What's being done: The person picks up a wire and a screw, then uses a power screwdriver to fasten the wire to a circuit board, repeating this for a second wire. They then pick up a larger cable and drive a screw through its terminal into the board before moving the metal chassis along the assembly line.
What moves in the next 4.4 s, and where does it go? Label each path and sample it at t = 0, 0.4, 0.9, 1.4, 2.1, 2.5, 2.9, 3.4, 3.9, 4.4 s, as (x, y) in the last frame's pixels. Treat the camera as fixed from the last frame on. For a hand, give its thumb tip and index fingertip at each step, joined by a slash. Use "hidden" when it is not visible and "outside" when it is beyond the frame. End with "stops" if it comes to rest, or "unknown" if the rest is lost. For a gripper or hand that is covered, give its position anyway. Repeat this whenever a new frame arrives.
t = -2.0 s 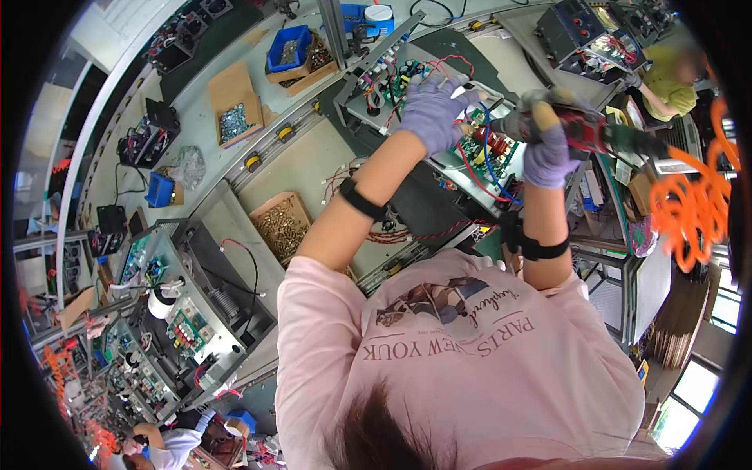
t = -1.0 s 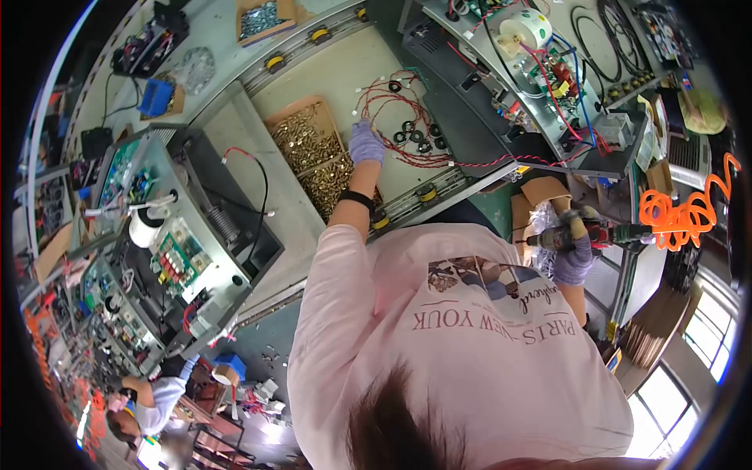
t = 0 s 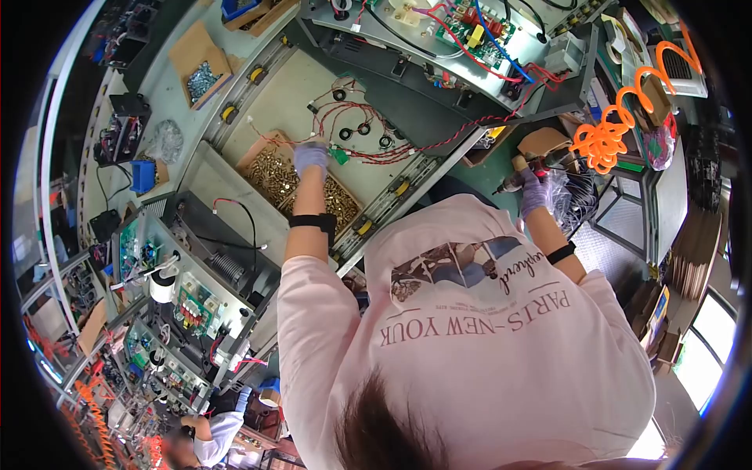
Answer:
power screwdriver: (538, 167) (541, 163) (510, 144) (497, 148) stops
twisted red wire with white connectors: (308, 146) (350, 161) (306, 139) (373, 101) (347, 112) (329, 112) outside outside outside outside
left hand: (321, 150)/(315, 149) (361, 165)/(356, 158) (303, 160)/(296, 156) (363, 156)/(359, 146) (344, 122)/(329, 104) (335, 119)/(336, 107) (333, 141)/(331, 129) (325, 156)/(327, 149) (320, 159)/(323, 150) (326, 147)/(329, 140)
right hand: (518, 162)/(528, 157) (519, 166)/(530, 156) (496, 144)/(499, 136) (468, 167)/(470, 167) (375, 112)/(365, 97) (346, 102)/(336, 91) outside outside stops

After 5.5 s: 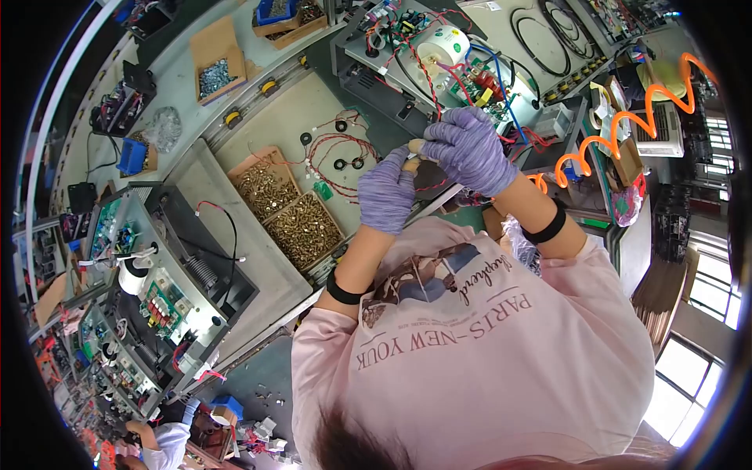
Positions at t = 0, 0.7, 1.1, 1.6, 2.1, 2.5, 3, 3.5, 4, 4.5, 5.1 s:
twisted red wire with white connectors: (431, 88) (465, 74) (465, 58) (473, 49) (448, 24) (463, 29) (450, 29) (446, 38) (457, 32) stops
left hand: (410, 165)/(405, 152) (377, 155)/(386, 154) (370, 163)/(378, 160) (368, 168)/(375, 164) (351, 170)/(356, 168) (342, 174)/(346, 172) (341, 181)/(345, 179) (335, 192)/(339, 190) (329, 196)/(334, 194) (333, 196)/(338, 195) (326, 198)/(332, 196)
right hand: (437, 153)/(422, 144) (488, 102)/(484, 99) (491, 99)/(486, 96) (492, 100)/(489, 95) (411, 58)/(400, 50) (422, 82)/(410, 73) (440, 13)/(424, 1) (427, 60)/(419, 48) outside (422, 22)/(410, 10) (420, 30)/(415, 25)

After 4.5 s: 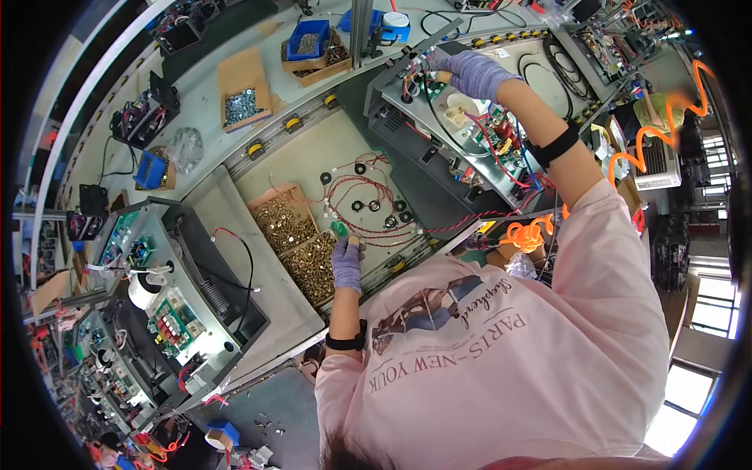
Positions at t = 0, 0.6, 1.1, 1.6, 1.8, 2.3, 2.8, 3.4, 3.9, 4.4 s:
metal chassis with wired circuit boards: (462, 135) (462, 135) (462, 135) (462, 135) (462, 135) (479, 132) (518, 107) (567, 116) stops
dark conveyor pallet: (432, 206) (432, 206) (432, 206) (432, 206) (432, 206) (441, 188) (488, 151) (527, 110) stops
black rubber grommet: hidden hidden hidden hidden hidden hidden hidden (375, 205) (366, 206) (459, 101)
left hand: (354, 236)/(358, 235) (347, 237)/(352, 236) (353, 234)/(356, 234) (354, 227)/(357, 226) (358, 220)/(362, 219) (348, 251)/(350, 250) (351, 246)/(354, 246) (368, 328)/(368, 325) (379, 363)/(379, 360) (223, 432)/(211, 437)
right hand: (448, 78)/(438, 65) (443, 83)/(439, 78) (445, 84)/(441, 80) (433, 87)/(438, 81) (436, 84)/(438, 78) (411, 202)/(415, 180) (464, 162)/(468, 148) (386, 221)/(377, 213) (372, 220)/(361, 205) (465, 105)/(433, 89)

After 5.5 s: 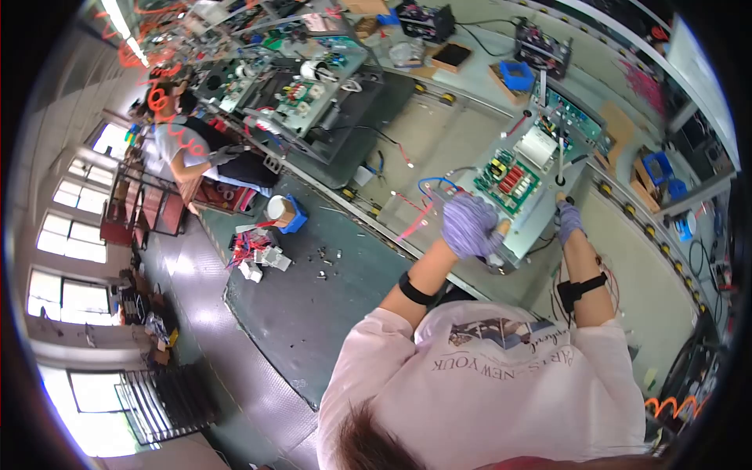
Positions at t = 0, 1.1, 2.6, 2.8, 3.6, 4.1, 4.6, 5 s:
metal chassis with white capacitor: (526, 176) (546, 199) (554, 205) (552, 206) (560, 208) (557, 206) (552, 208) (557, 216)
black rubber grommet: (562, 197) (552, 249) hidden hidden (597, 242) (581, 243) stops
thick grey cable with terminal: (562, 159) (574, 217) (593, 229) (585, 227) (583, 220) (584, 230) (597, 198) (601, 236)
left hand: (502, 223)/(483, 226) (576, 225)/(576, 219) (586, 237)/(589, 230) (582, 235)/(583, 227) (578, 249)/(577, 238) (572, 249)/(574, 241) (599, 212)/(594, 205) (532, 212)/(534, 214)
right hand: (557, 192)/(558, 207) (565, 243)/(560, 242) (575, 248)/(564, 240) (582, 260)/(576, 264) (595, 251)/(612, 228) (581, 249)/(595, 234) (577, 245)/(582, 237) (585, 255)/(594, 256)

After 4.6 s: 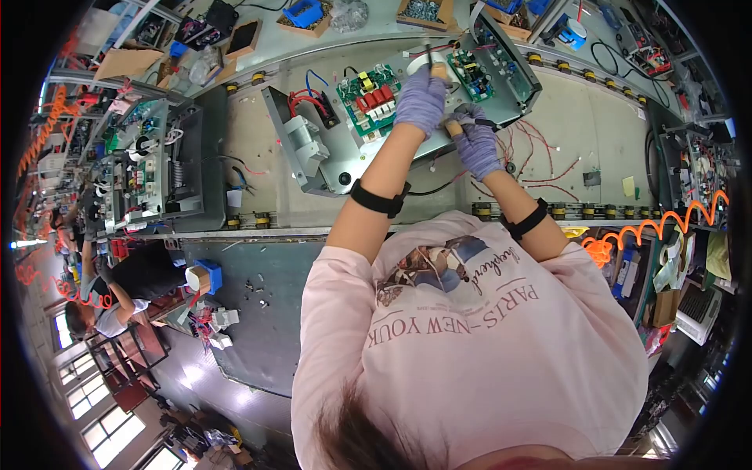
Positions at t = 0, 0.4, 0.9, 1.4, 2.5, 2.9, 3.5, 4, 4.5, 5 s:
black sleeved cable with red tip: (435, 190) (435, 190) (415, 203) (440, 177) (373, 195) hidden hidden hidden hidden hidden
thick grey cable with terminal: (432, 68) (465, 102) stops
left hand: (441, 81)/(433, 77) (363, 135)/(371, 132) (414, 205)/(413, 192) (415, 193)/(414, 184) (371, 202)/(353, 175) (372, 203)/(352, 177) (369, 199)/(350, 175) (368, 195)/(350, 176) (362, 192)/(350, 178) (364, 196)/(344, 178)
right hand: (446, 127)/(448, 115) (459, 133)/(472, 127) (436, 216)/(431, 205) (506, 181)/(495, 164) (352, 181)/(353, 178) (354, 174)/(352, 181) (357, 185)/(353, 183) (355, 181)/(351, 168) (358, 180)/(351, 178) (362, 175)/(354, 174)

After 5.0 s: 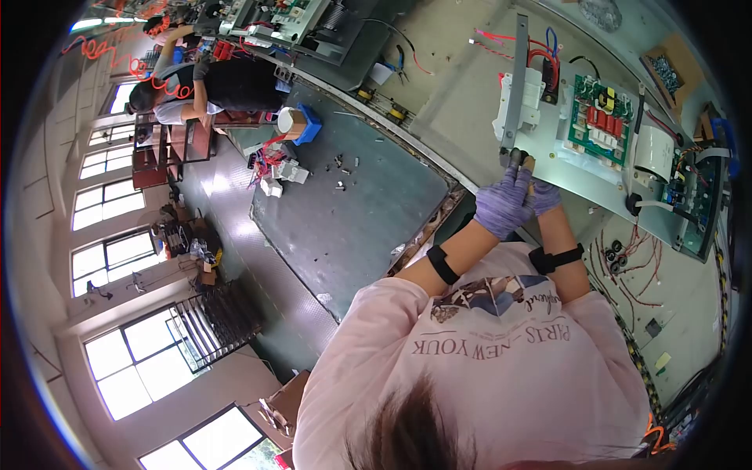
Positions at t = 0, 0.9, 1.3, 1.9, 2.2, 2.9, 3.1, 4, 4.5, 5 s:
left hand: (527, 190)/(526, 160) (526, 194)/(530, 161) (531, 194)/(533, 160) (531, 196)/(531, 157) (529, 198)/(531, 157) (528, 199)/(535, 160) (529, 197)/(535, 157) (527, 205)/(529, 163) (528, 203)/(534, 167) (517, 205)/(540, 171)
right hand: (528, 159)/(520, 151) (513, 158)/(511, 157) (514, 163)/(512, 156) (525, 158)/(514, 157) (526, 157)/(519, 157) (527, 165)/(515, 166) (517, 165)/(514, 160) (523, 162)/(516, 159) (516, 158)/(510, 160) (548, 205)/(554, 194)

